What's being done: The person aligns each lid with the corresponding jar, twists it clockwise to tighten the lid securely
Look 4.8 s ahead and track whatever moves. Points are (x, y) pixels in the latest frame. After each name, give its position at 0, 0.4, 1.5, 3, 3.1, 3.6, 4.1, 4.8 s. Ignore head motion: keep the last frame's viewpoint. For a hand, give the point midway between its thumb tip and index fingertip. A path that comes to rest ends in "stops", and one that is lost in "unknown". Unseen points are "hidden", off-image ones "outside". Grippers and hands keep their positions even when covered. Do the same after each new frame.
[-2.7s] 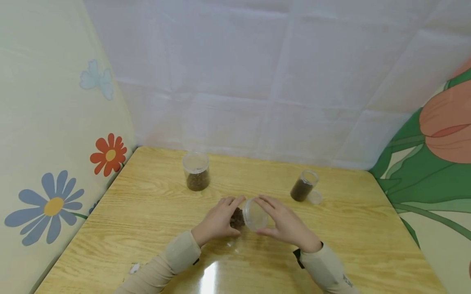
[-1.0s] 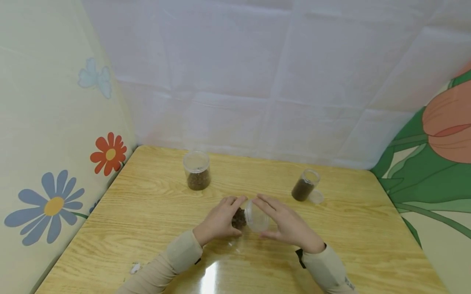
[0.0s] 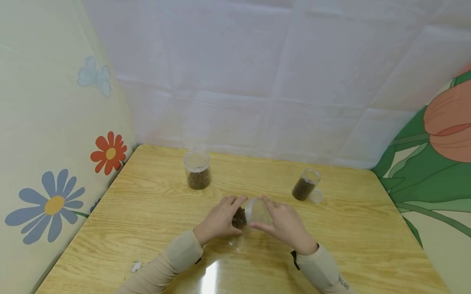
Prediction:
large clear plastic lid: (258, 213) (258, 214) (258, 215) (257, 215) (257, 215) (257, 214) (255, 211) (247, 204)
right hand: (258, 212) (261, 217) (259, 219) (258, 220) (258, 220) (258, 220) (263, 217) (278, 215)

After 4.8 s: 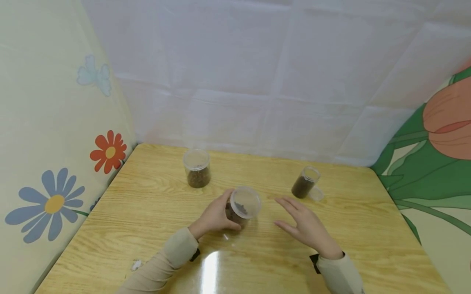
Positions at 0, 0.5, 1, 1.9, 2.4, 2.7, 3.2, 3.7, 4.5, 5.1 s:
wide clear jar with brown contents: (238, 210) (240, 208) (240, 207) (243, 198) (244, 191) (243, 187) (243, 180) (243, 177) stops
large clear plastic lid: (247, 202) (245, 199) (242, 198) (243, 187) (244, 180) (245, 176) (244, 169) (244, 166) stops
left hand: (242, 211) (243, 208) (242, 206) (243, 195) (244, 188) (243, 184) (244, 178) (244, 176) (242, 174) (236, 185)
right hand: (278, 213) (280, 214) (283, 215) (282, 216) (282, 218) (281, 219) (281, 220) (281, 220) (284, 221) (299, 222)

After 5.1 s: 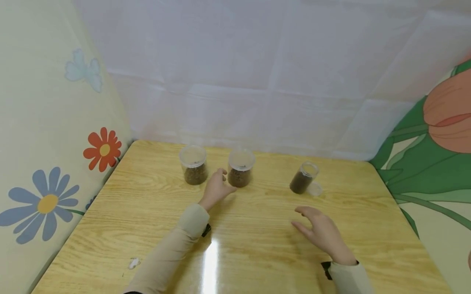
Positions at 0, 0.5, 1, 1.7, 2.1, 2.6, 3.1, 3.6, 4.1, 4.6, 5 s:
left hand: (234, 182) (242, 192) (250, 195) (275, 187) (286, 185) (300, 178) (306, 176) (308, 174) (306, 175) (303, 178) (300, 179)
right hand: (297, 219) (318, 221) (323, 223) (324, 223) (325, 223) (326, 223) stops

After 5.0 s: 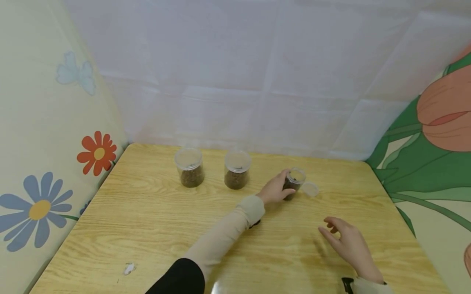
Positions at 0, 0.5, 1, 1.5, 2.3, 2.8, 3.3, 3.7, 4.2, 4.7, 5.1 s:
narrow clear jar with dark contents: (293, 184) (287, 186) (284, 188) (282, 189) (279, 191) (277, 193) (273, 196) (270, 201) (266, 206) (263, 208) (260, 210)
left hand: (296, 180) (291, 182) (288, 184) (286, 185) (283, 188) (280, 190) (277, 193) (275, 198) (272, 202) (268, 206) (266, 207)
right hand: (324, 227) (323, 219) (319, 205) (316, 195) (312, 188) stops

